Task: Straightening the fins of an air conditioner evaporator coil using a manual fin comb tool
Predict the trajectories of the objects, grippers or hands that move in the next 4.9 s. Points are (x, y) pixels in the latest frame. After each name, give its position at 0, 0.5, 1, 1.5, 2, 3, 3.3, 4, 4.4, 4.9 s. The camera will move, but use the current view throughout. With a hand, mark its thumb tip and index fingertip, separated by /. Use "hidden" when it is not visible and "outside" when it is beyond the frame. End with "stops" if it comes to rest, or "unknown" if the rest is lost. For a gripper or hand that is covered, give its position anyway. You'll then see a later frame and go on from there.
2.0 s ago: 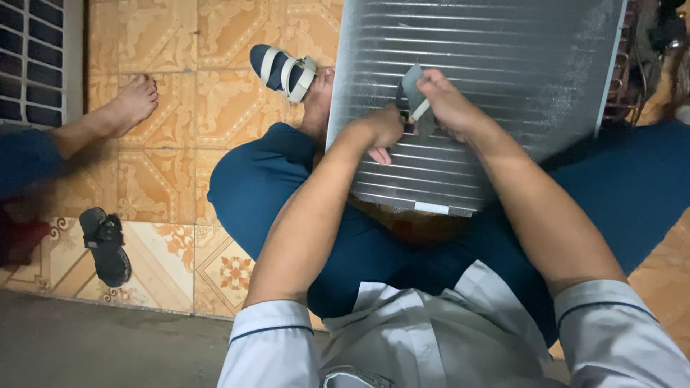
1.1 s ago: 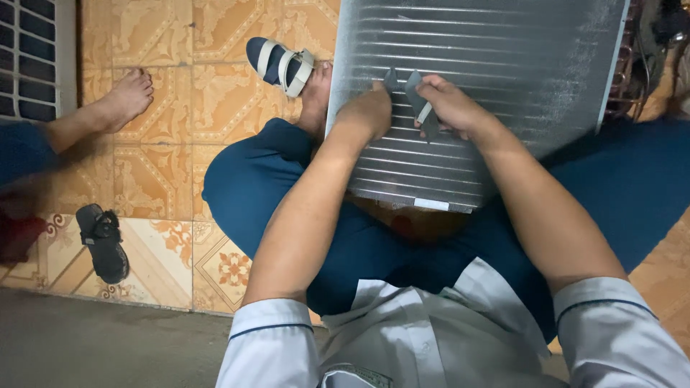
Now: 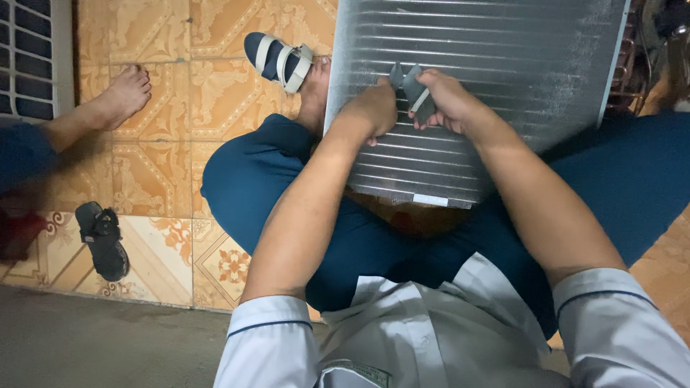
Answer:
left hand: (381, 113)/(381, 98) (384, 119)/(380, 101) (387, 120)/(380, 97) (386, 121)/(378, 90) (386, 119)/(375, 90) (397, 130)/(385, 95) (395, 129)/(386, 98) (388, 113)/(381, 92) stops
right hand: (423, 75)/(409, 81) (420, 76)/(411, 82) (416, 77)/(415, 80) (413, 76)/(413, 78) (408, 77)/(408, 79) (406, 76)/(410, 76) (403, 78)/(405, 75) (414, 65)/(415, 64) (405, 76)/(404, 79) (412, 75)/(408, 81)

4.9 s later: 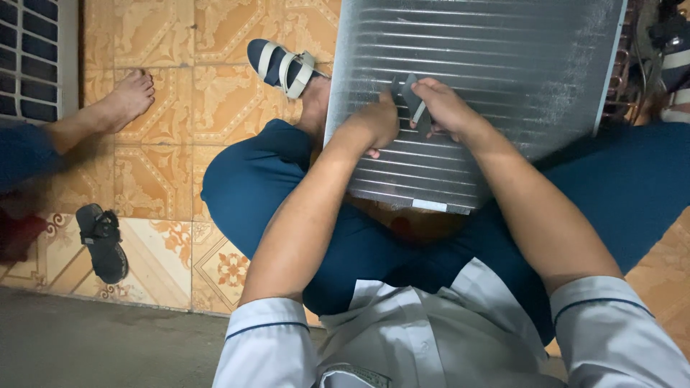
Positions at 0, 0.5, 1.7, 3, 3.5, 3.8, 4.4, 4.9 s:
left hand: (386, 126)/(382, 110) (387, 122)/(384, 108) (392, 117)/(386, 106) (381, 125)/(381, 96) (381, 117)/(379, 88) (381, 120)/(377, 102) stops

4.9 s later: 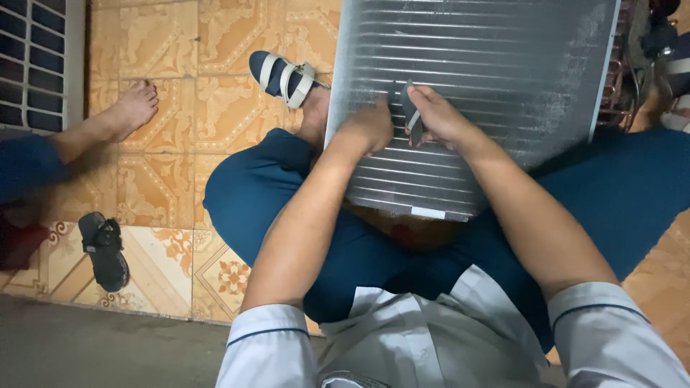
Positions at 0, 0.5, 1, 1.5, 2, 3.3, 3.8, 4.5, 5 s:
grey metal fin tool with white band: (413, 112) (449, 78) (441, 81) (441, 97) (429, 94) (404, 110) (398, 111) (392, 113) (391, 110)
plain grey metal fin tool: (390, 95) (381, 74) (382, 94) (374, 89) (361, 92) (368, 96) stops
left hand: (379, 129)/(379, 108) (362, 115)/(368, 80) (359, 117)/(367, 100) (356, 110)/(358, 100) (346, 110)/(348, 104) (356, 121)/(353, 109) (355, 115)/(353, 108) (356, 114)/(352, 111) (354, 116)/(354, 114)
right hand: (407, 86)/(408, 91) (447, 69)/(448, 55) (451, 72)/(445, 82) (439, 110)/(442, 96) (433, 104)/(431, 92) (393, 137)/(403, 109) (393, 131)/(397, 108) (388, 133)/(392, 112) (385, 130)/(388, 100)

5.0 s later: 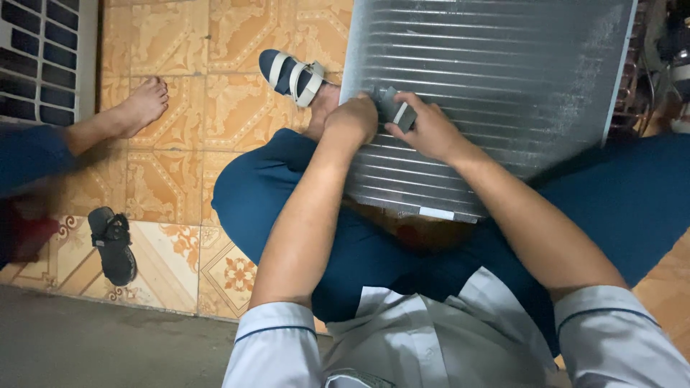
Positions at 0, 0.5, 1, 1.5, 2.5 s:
left hand: (361, 116)/(360, 113) (361, 118)/(358, 111) (358, 126)/(355, 111) (357, 149)/(357, 122) (357, 152)/(362, 122)

